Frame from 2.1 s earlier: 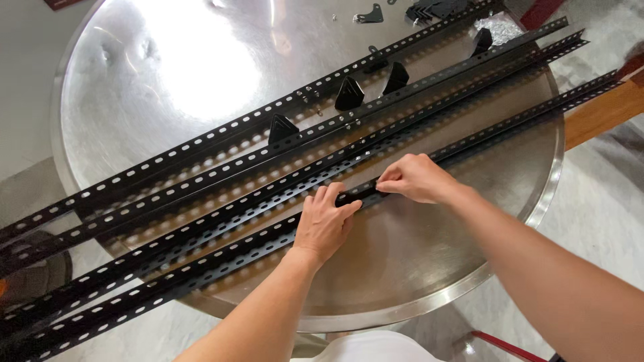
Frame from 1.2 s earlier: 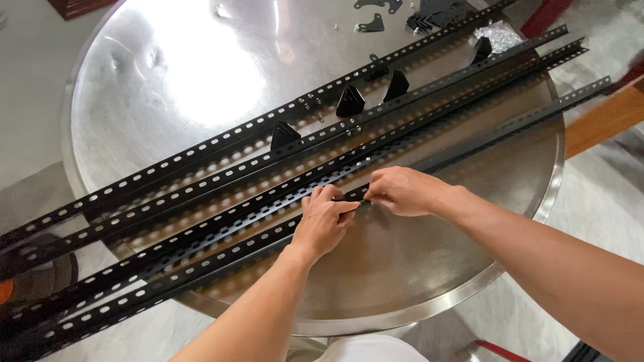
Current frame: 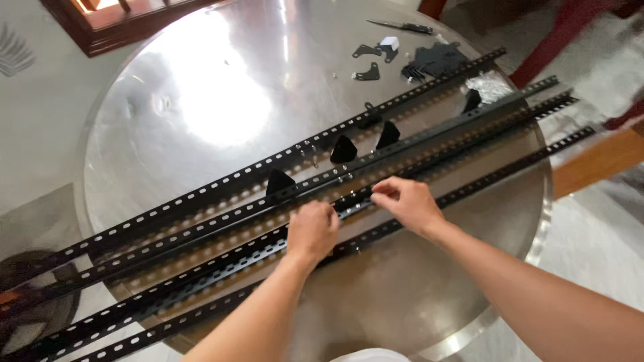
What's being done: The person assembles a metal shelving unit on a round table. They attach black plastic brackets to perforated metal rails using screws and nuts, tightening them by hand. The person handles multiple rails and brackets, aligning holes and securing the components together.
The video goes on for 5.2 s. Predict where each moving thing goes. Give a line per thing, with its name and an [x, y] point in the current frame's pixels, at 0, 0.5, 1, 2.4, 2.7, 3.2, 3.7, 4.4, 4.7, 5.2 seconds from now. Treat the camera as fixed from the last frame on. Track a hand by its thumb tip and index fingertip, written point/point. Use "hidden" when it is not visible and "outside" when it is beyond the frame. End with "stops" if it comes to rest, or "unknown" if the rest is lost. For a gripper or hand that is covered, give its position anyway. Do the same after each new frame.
clear plastic bag of screws and nuts: [490, 89] [490, 89] [490, 89] [490, 89] [490, 89] [490, 89] [490, 89] [502, 87] [510, 61] [503, 96]
left hand: [335, 215]/[331, 218] [317, 165]/[307, 171] [315, 157]/[308, 161] [364, 174]/[372, 172] [405, 177]/[412, 175] [462, 130]/[464, 125] [469, 84]/[464, 85] [468, 99]/[463, 106] [469, 71]/[459, 82] [451, 110]/[448, 115]
right hand: [375, 197]/[377, 189] [371, 149]/[383, 149] [373, 149]/[385, 154] [393, 172]/[393, 179] [451, 162]/[454, 182] [526, 110]/[519, 116] [485, 80]/[479, 70] [495, 73]/[492, 80] [508, 40]/[502, 48] [493, 73]/[482, 81]

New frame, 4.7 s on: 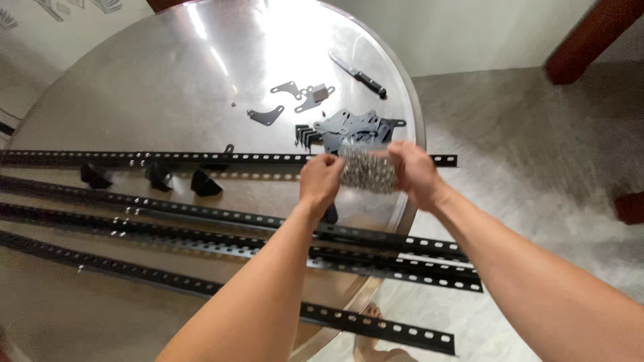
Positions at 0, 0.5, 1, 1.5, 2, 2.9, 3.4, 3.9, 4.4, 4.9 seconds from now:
black perforated metal rail: [80, 260] [80, 260] [80, 260] [80, 260] [80, 260] [80, 260] [80, 260] [80, 260] [95, 228] [98, 226]
clear plastic bag of screws and nuts: [367, 171] [242, 202] [41, 290] outside [8, 236] [14, 265] stops
few small silver nuts: hidden hidden hidden [26, 273] hidden hidden [76, 226] [63, 244] hidden hidden
left hand: [344, 157]/[340, 163] [228, 185]/[231, 189] [49, 262]/[64, 263] [15, 265]/[27, 257] [35, 203]/[42, 208] [47, 243]/[42, 243] [61, 221]/[100, 217] [76, 239]/[99, 244] [96, 226]/[115, 223] [103, 232]/[119, 229]
right hand: [394, 144]/[386, 151] [250, 170]/[257, 173] [42, 255]/[55, 259] [21, 243]/[32, 247] [51, 218]/[53, 215] [53, 272]/[77, 257] [47, 261]/[64, 256] [31, 246]/[51, 243] [97, 257]/[116, 254] [90, 239]/[108, 237]

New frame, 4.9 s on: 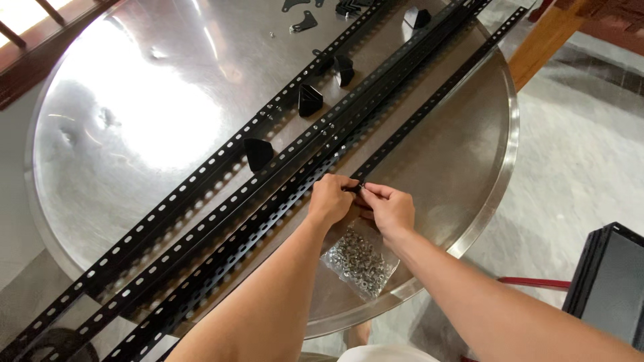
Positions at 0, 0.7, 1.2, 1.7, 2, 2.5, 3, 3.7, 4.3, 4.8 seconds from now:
right hand: [364, 188]/[362, 183] [366, 191]/[367, 187] [361, 192]/[360, 189] [364, 191]/[361, 191] [362, 191]/[362, 190] [362, 192]/[361, 192] [363, 190]/[362, 192] [364, 193]/[371, 189] [372, 191]/[374, 181] [375, 197]/[376, 190]

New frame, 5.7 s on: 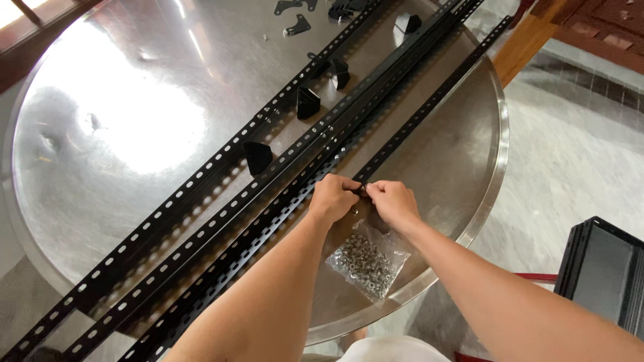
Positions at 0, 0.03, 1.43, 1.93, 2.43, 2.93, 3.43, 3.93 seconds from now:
left hand: [354, 197]/[356, 184] [354, 197]/[357, 185] [350, 186]/[352, 184] [323, 143]/[329, 129] [321, 139]/[329, 126] [331, 147]/[331, 144] [354, 242]/[349, 234] [335, 242]/[342, 235]
right hand: [367, 185]/[367, 191] [368, 185]/[368, 193] [372, 174]/[373, 187] [335, 135]/[342, 129] [332, 132]/[335, 137] [382, 192]/[386, 187] [375, 231]/[374, 220] [382, 233]/[370, 224]

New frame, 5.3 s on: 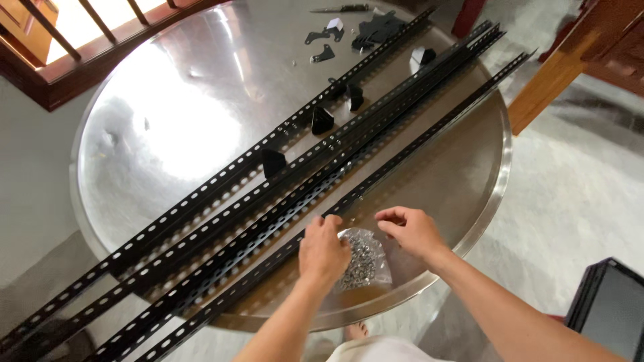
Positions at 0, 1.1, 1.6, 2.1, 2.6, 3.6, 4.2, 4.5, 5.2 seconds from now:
handful of small silver screws and nuts: hidden hidden hidden hidden hidden [312, 77] [310, 111] [308, 104] [335, 88]
left hand: [344, 241]/[336, 222] [405, 109]/[389, 107] [386, 75]/[372, 76] [362, 71]/[348, 75] [334, 75]/[318, 70] [309, 69]/[309, 73] [300, 101]/[302, 97] [299, 98]/[301, 90] [327, 84]/[331, 73]
right hand: [379, 225]/[375, 220] [441, 84]/[431, 87] [424, 52]/[415, 55] [369, 45]/[361, 43] [358, 47]/[356, 49] [307, 47]/[299, 46] [323, 56]/[310, 50] [323, 55]/[316, 54] [339, 29]/[331, 26]

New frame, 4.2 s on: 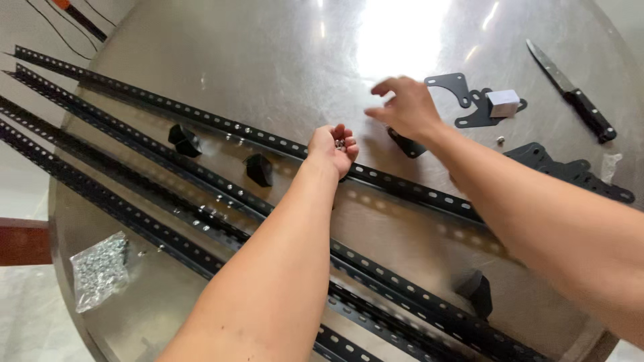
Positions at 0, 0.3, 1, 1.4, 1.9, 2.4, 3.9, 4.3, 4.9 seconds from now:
black perforated metal rail: [161, 237] [161, 237] [161, 237] [161, 237] [161, 237] [161, 237] [161, 237] [161, 237] [171, 205]
handful of small silver screws and nuts: [340, 144] [335, 136] [356, 158] [324, 199] [282, 253] [237, 310] [202, 266] stops
left hand: [339, 126]/[343, 125] [322, 121]/[342, 118] [344, 144]/[365, 141] [319, 168]/[327, 156] [237, 300]/[255, 253] [140, 313]/[159, 296] [152, 204]/[170, 210] [159, 216]/[172, 220] [177, 201]/[189, 203]
right hand: [363, 115]/[369, 95] [377, 116]/[374, 106] [445, 115]/[447, 101] [344, 152]/[324, 156] [269, 276]/[243, 259] [233, 300]/[240, 288] [176, 270]/[190, 272] [164, 223]/[180, 221] [160, 227]/[177, 229]

